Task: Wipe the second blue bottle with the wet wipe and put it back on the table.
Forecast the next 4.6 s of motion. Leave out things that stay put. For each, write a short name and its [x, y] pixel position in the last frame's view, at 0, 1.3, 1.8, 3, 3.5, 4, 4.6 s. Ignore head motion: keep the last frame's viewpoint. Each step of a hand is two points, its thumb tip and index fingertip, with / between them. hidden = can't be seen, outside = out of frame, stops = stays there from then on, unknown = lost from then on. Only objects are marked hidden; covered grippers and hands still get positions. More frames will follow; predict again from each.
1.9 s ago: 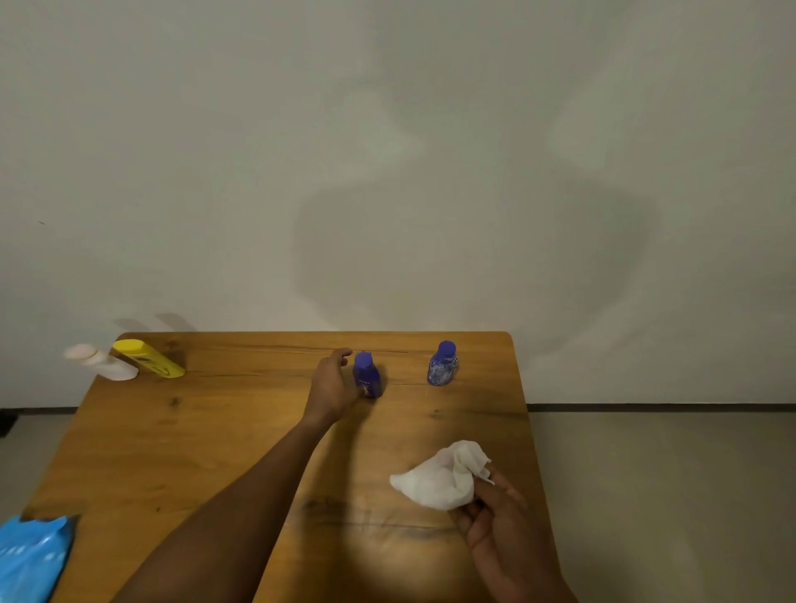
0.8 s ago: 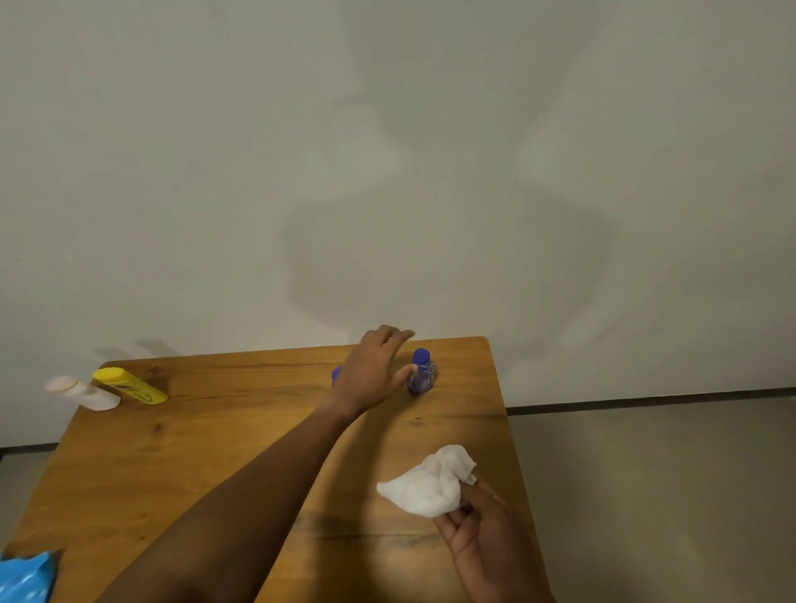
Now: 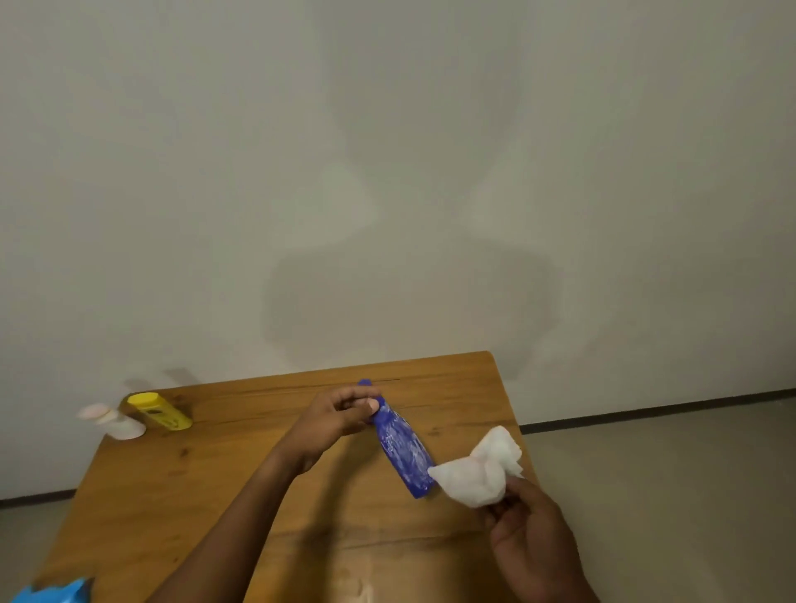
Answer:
white wet wipe: [479, 471] outside outside hidden outside outside outside
larger blue lotion bottle: [403, 449] [78, 543] [92, 550] outside [44, 541] [89, 577] outside
left hand: [375, 404]/[382, 393] [23, 486]/[94, 494] [43, 492]/[96, 503] outside outside/[69, 530] [31, 529]/[116, 501] outside/[89, 534]
right hand: [497, 466]/[488, 451] outside outside/[48, 601] unknown

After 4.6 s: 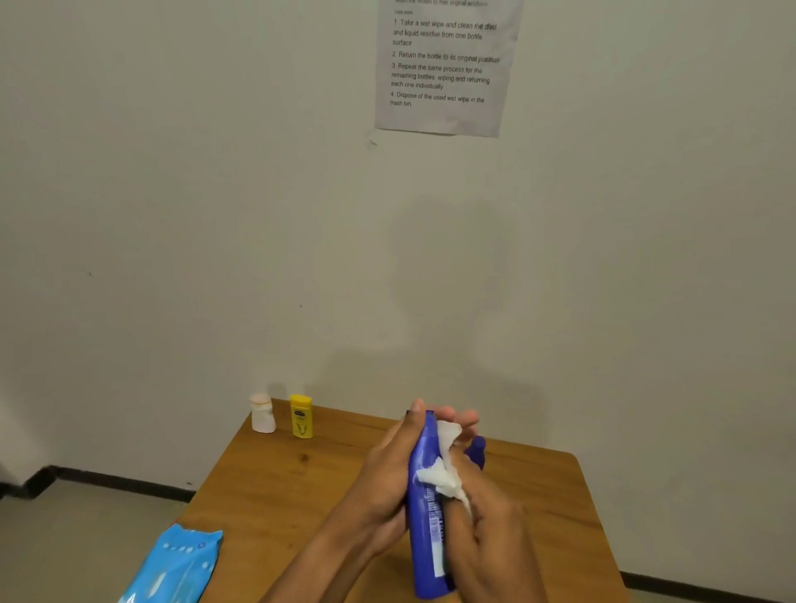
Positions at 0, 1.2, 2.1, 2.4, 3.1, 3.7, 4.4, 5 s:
white wet wipe: [444, 468] [374, 474] [452, 506] [395, 498] [361, 478] [457, 432] [394, 480] [380, 517]
larger blue lotion bottle: [428, 507] [369, 429] [345, 463] [354, 485] [376, 543] [405, 499] [375, 482] [365, 472]
left hand: [425, 405]/[459, 421] [357, 383]/[383, 395] [328, 389]/[353, 399] unknown
right hand: [431, 482]/[417, 449] [354, 531]/[347, 456] [472, 477]/[454, 457] outside [354, 520]/[346, 476] [478, 414]/[457, 414] [395, 474]/[392, 472] [382, 521]/[379, 514]

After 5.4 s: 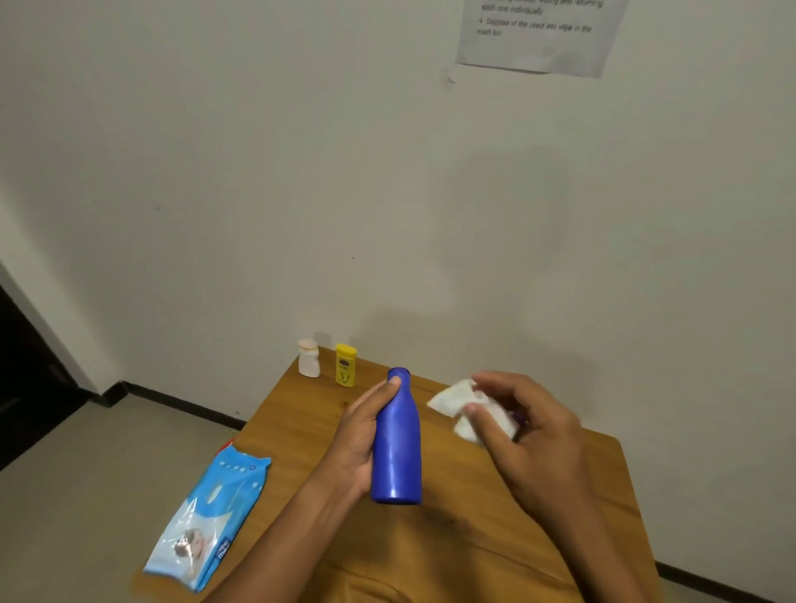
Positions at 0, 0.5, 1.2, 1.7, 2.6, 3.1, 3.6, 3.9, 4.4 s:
white wet wipe: [470, 408] [433, 503] [477, 433] [505, 426] [486, 421] [465, 399] [447, 401] [455, 430] [407, 420]
larger blue lotion bottle: [398, 439] [393, 446] [420, 449] [462, 451] [458, 454] [454, 478] [433, 433] [425, 403] [404, 402]
left hand: [409, 383]/[408, 395] [403, 389]/[411, 389] [459, 419]/[438, 372] [506, 469]/[478, 396] [474, 476]/[471, 453] [492, 510]/[487, 501] [450, 398]/[473, 417] [429, 366]/[468, 403] [392, 358]/[445, 377]
right hand: [470, 407]/[469, 384] [441, 497]/[430, 482] [489, 433]/[485, 421] [488, 429]/[491, 409] [464, 395]/[480, 424] [489, 354]/[478, 382] [453, 425]/[451, 372] [486, 458]/[450, 422] [415, 452]/[406, 393]

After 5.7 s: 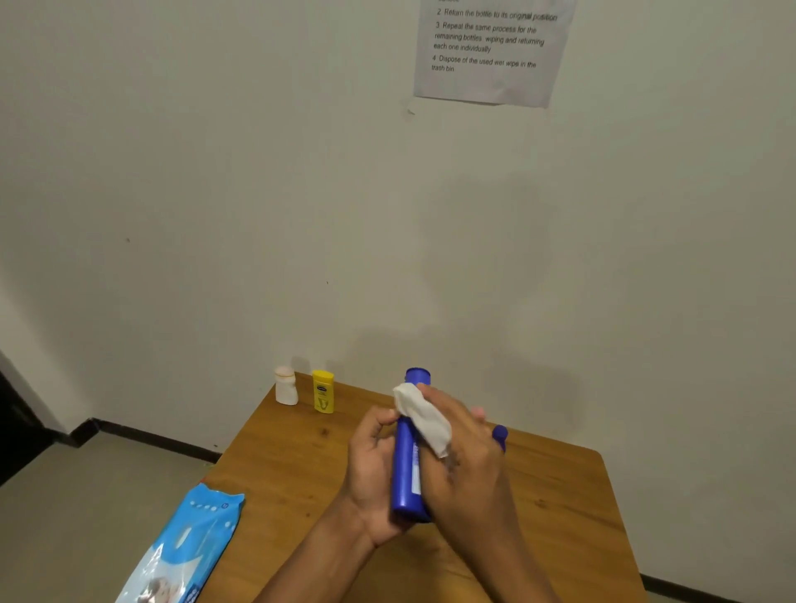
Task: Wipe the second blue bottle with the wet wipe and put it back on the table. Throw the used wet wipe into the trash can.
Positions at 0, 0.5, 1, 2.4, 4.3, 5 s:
white wet wipe: [424, 419] [450, 426] [414, 491] outside [661, 515] [607, 557]
larger blue lotion bottle: [409, 448] [375, 408] [366, 426] [616, 567] [565, 469] [565, 469]
left hand: [417, 410]/[468, 416] [381, 383]/[396, 373] [374, 394]/[386, 392] [653, 573]/[610, 535] [594, 484]/[584, 495] [615, 576]/[597, 554]
right hand: [419, 438]/[414, 384] [435, 433]/[430, 415] [395, 511]/[396, 487] outside [665, 509]/[642, 511] [614, 551]/[607, 543]

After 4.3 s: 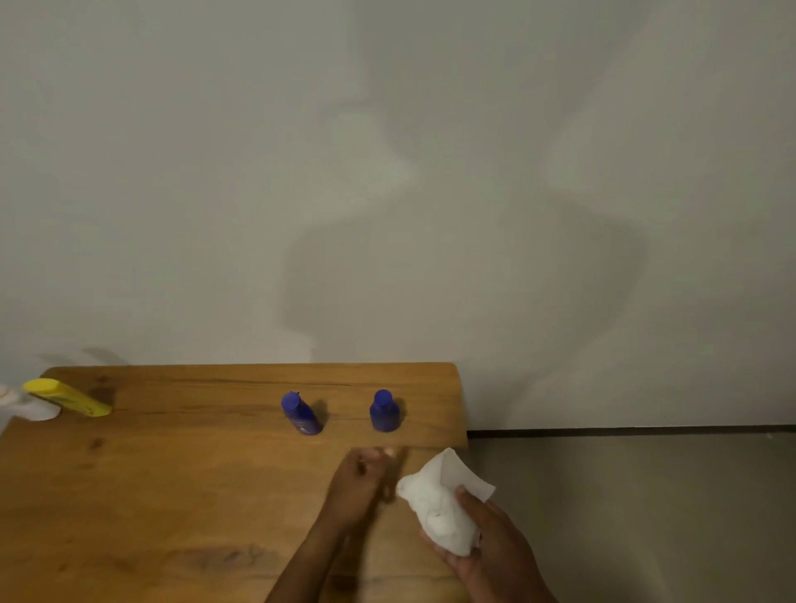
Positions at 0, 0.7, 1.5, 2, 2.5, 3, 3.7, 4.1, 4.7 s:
white wet wipe: [443, 497] outside outside outside outside outside outside outside outside
left hand: [392, 451]/[387, 461] outside outside outside outside outside outside unknown
right hand: [437, 500]/[432, 485] outside outside outside unknown

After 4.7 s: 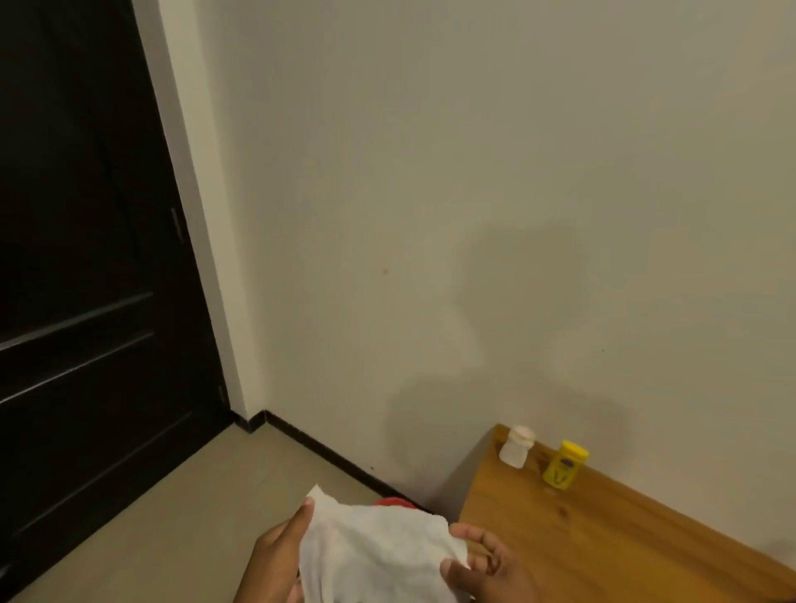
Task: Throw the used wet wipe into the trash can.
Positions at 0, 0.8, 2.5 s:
white wet wipe: [376, 553] [344, 500] [387, 533]
left hand: [316, 502]/[333, 515] [309, 491]/[322, 461] [369, 517]/[379, 507]
right hand: outside/[445, 560] [374, 517]/[385, 490] [408, 551]/[415, 539]

